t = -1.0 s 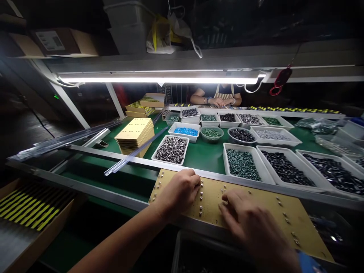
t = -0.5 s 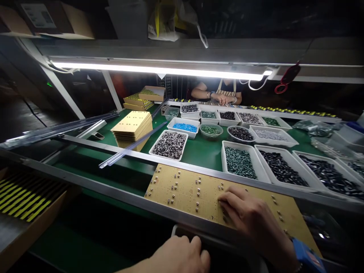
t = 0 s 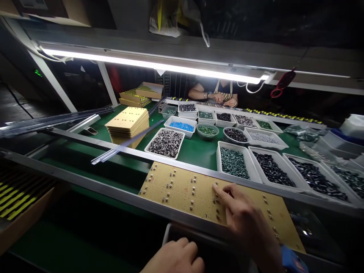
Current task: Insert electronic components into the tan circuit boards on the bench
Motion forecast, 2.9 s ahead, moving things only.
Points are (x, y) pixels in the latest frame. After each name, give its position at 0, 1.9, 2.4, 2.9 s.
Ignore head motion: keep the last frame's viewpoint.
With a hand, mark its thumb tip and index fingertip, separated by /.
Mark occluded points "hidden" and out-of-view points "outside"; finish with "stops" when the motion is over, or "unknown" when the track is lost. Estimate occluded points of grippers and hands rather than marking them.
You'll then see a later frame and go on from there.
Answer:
left hand: (199, 269)/(192, 268) (186, 190)/(190, 194) (189, 191)/(191, 195) (189, 190)/(188, 200)

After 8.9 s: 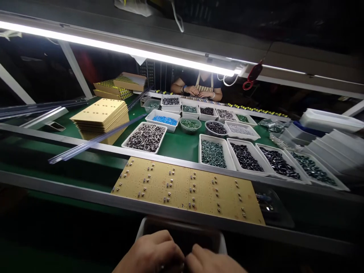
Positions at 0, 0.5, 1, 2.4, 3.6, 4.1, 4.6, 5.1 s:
left hand: (173, 261)/(183, 267) (198, 214)/(204, 224) (212, 190)/(216, 194) (212, 191)/(211, 197) (209, 191)/(213, 194) (208, 191)/(211, 196) (211, 194)/(213, 199) (213, 194)/(213, 198)

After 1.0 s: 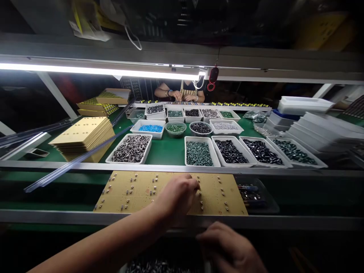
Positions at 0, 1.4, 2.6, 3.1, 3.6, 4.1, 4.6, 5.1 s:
left hand: (194, 190)/(199, 193) (194, 191)/(194, 197) (192, 192)/(196, 193) (191, 192)/(195, 196) (194, 194)/(197, 198) (196, 193)/(196, 198) (194, 193)/(196, 197) (193, 202)/(197, 205)
right hand: (208, 237)/(200, 235) (220, 179)/(221, 185) (202, 215)/(200, 216) unknown

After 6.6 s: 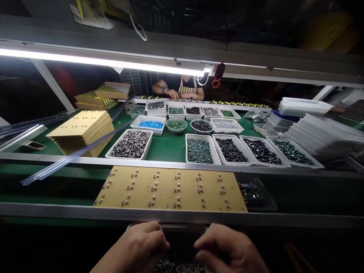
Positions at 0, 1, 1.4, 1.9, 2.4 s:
left hand: (159, 246)/(163, 259) (196, 203)/(197, 208) (194, 202)/(196, 207) (199, 205)/(198, 210) (199, 204)/(199, 210)
right hand: (207, 242)/(202, 240) (228, 204)/(230, 210) stops

